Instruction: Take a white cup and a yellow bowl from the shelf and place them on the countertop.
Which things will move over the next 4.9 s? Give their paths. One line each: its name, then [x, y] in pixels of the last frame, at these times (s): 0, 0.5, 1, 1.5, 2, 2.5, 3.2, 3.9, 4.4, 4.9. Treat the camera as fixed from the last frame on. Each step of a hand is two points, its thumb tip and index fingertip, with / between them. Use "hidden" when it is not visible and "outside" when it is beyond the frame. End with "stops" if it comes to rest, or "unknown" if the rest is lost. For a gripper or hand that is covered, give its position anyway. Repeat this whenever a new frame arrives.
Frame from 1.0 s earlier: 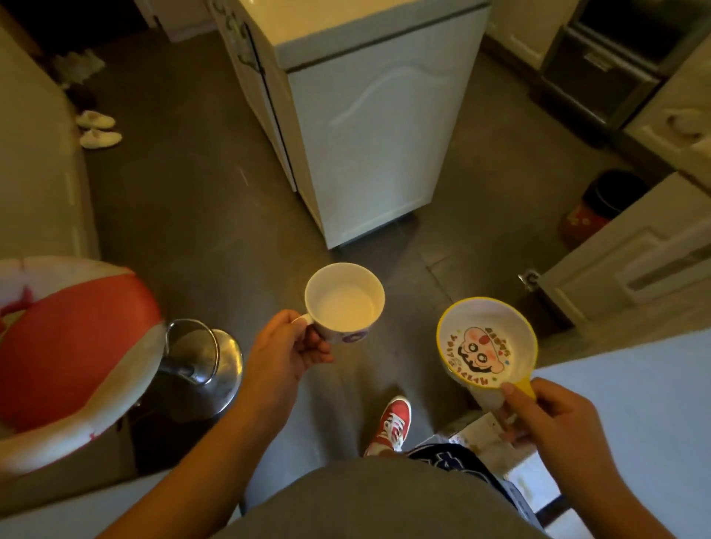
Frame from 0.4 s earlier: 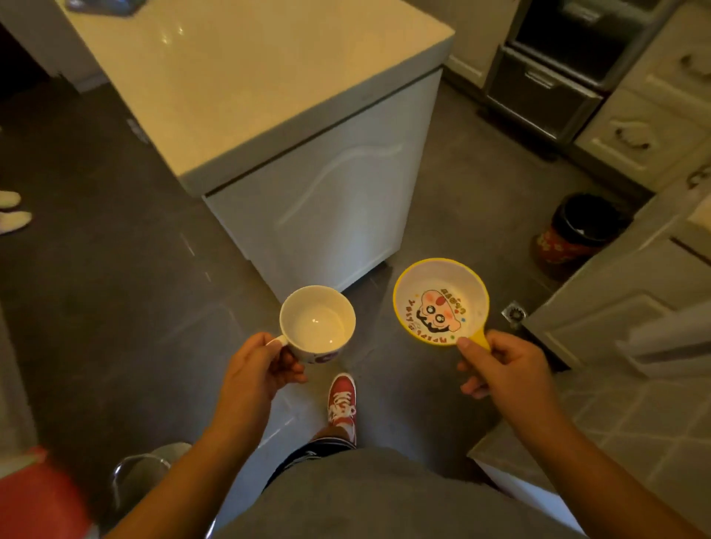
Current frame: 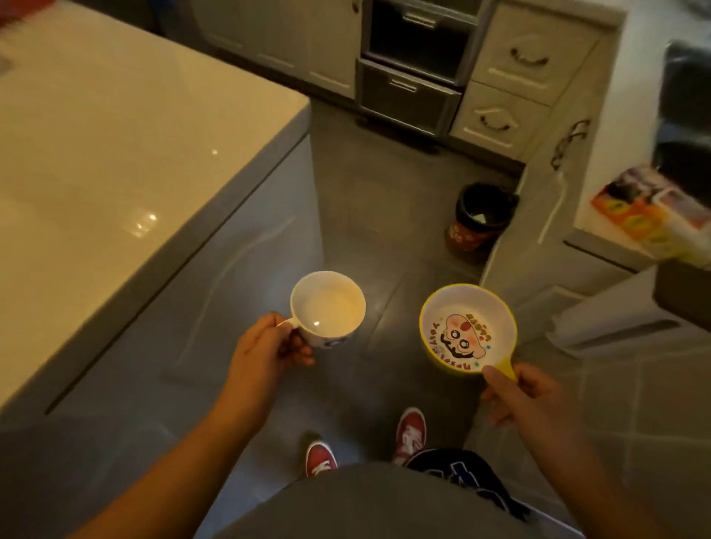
white cup with handle: [328, 308] [446, 189] [388, 132] [410, 50] [407, 9] outside outside outside outside outside
yellow cartoon bowl with handle: [468, 329] [525, 231] [454, 120] [480, 73] [454, 8] outside outside outside outside outside
left hand: [286, 325]/[298, 341] [412, 197]/[426, 204] [363, 139]/[374, 146] [387, 61]/[399, 50] [386, 20]/[398, 14] [318, 1]/outside outside outside outside outside
right hand: [487, 370]/[481, 380] [538, 262]/[537, 268] [469, 137]/[474, 150] [490, 86]/[492, 92] [467, 18]/[476, 21] outside outside outside outside outside

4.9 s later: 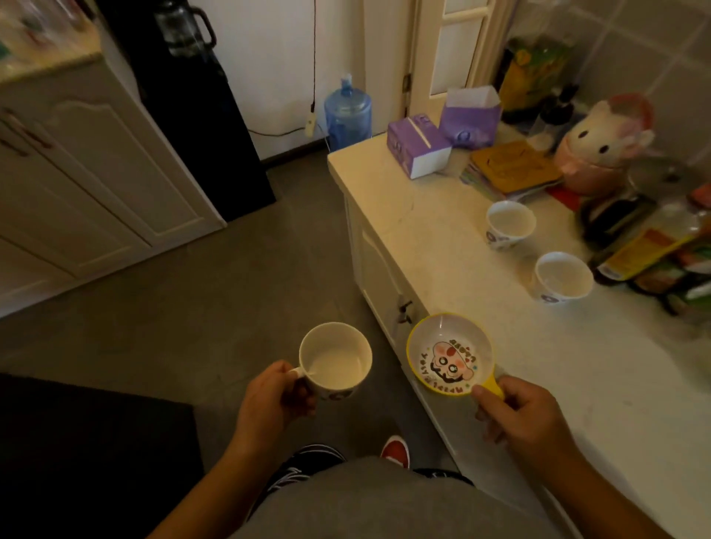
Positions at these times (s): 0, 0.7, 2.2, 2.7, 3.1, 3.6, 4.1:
white cup with handle: [334, 359] [408, 231] [465, 253] [457, 251] stops
yellow cartoon bowl with handle: [450, 355] [473, 275] [502, 308] [503, 310] [500, 305] [506, 296] [506, 306]
left hand: [293, 373]/[299, 390] [380, 222]/[379, 228] [439, 235]/[440, 244] [431, 240]/[429, 245] [408, 260]/[427, 233] [409, 258]/[428, 226] [408, 258]/[427, 226]
right hand: [475, 390]/[482, 412] [474, 301]/[466, 319] [490, 335]/[481, 342] [493, 337]/[482, 345] [491, 329]/[480, 341] [497, 320]/[490, 329] [492, 330]/[486, 339]

